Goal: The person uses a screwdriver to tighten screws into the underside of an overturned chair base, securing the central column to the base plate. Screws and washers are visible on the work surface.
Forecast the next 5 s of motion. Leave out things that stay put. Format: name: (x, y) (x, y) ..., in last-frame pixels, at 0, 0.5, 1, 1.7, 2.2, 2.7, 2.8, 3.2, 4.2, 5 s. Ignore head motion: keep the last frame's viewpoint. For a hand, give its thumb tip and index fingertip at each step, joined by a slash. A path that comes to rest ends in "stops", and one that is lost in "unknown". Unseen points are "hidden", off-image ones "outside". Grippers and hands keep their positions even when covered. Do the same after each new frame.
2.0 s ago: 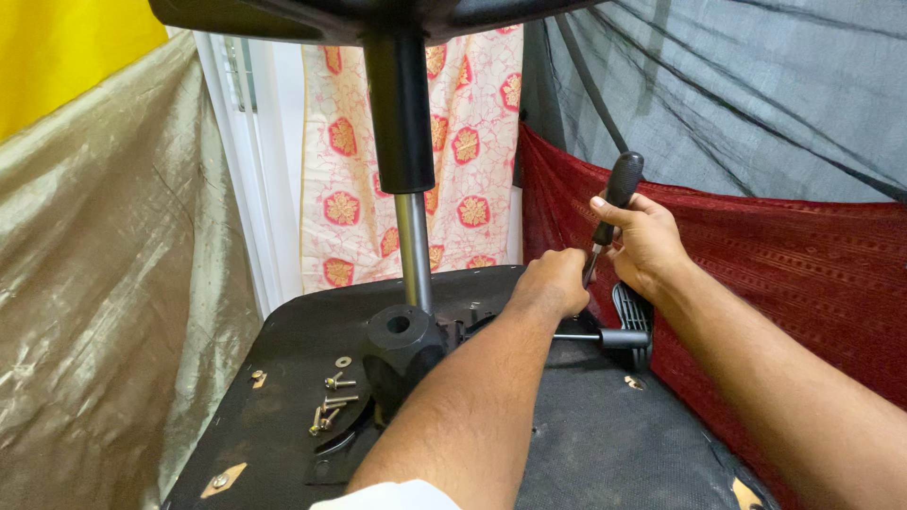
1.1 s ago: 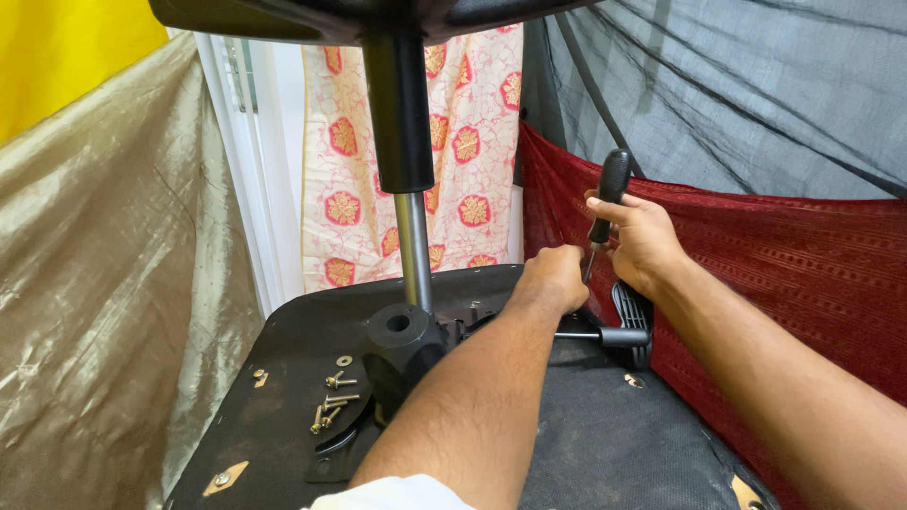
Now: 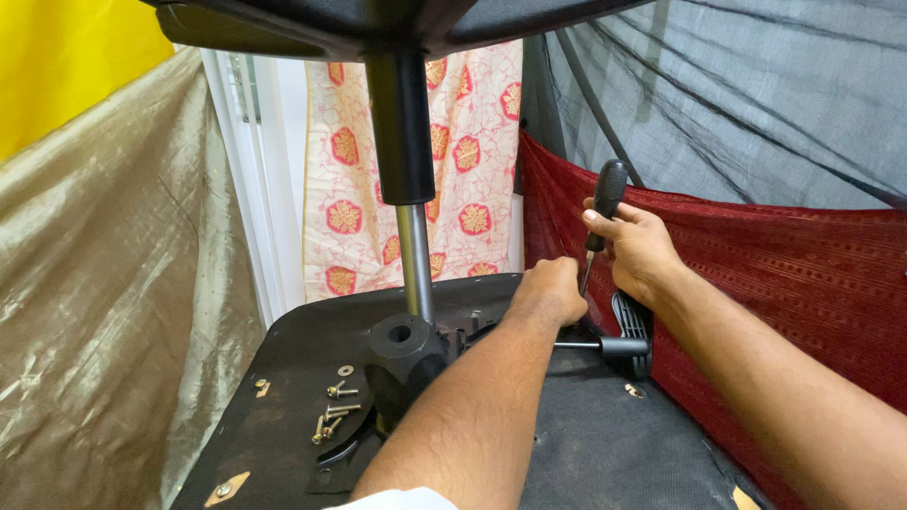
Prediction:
right hand: (588, 217)/(588, 208) (596, 215)/(584, 209) (587, 217)/(587, 209) (589, 212)/(588, 206) (581, 218)/(581, 205) (580, 217)/(582, 211) (578, 220)/(579, 210) (571, 227)/(575, 221) (593, 213)/(585, 222) (594, 212)/(595, 220)

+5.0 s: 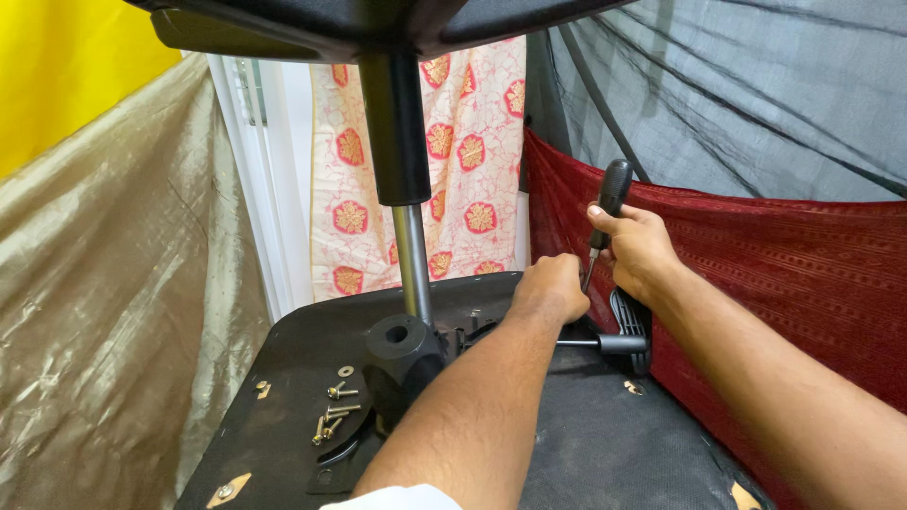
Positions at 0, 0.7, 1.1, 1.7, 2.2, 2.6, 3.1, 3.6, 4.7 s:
black-handled screwdriver: (605, 224) (596, 223) (601, 222) (593, 221) (581, 221) (574, 223) (581, 223) (591, 222) (587, 218)
right hand: (592, 207)/(592, 216) (585, 208)/(586, 209) (577, 214)/(576, 206) (573, 215)/(573, 209) (585, 210)/(574, 205) (582, 211)/(580, 209) (573, 216)/(568, 208) (586, 210)/(582, 209) (592, 204)/(582, 204)

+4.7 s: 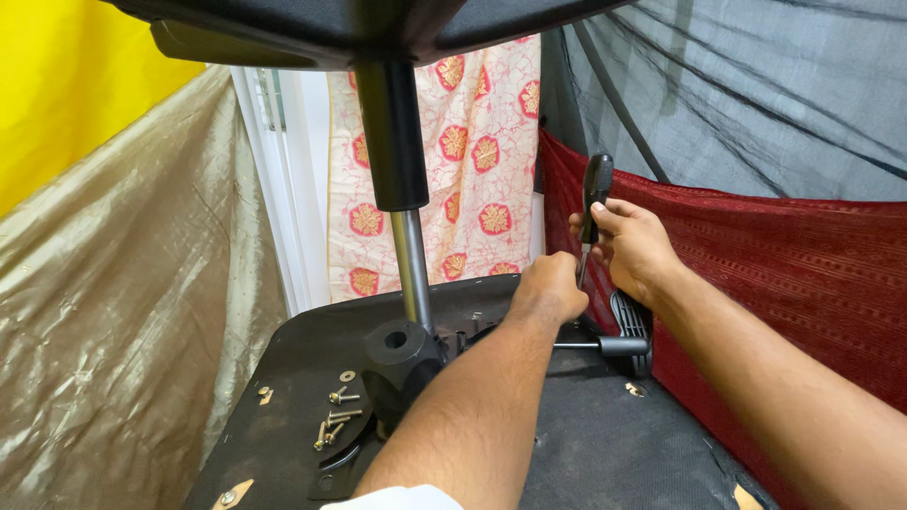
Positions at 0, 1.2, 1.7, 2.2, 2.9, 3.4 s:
right hand: (597, 205)/(588, 205) (578, 210)/(573, 210) stops

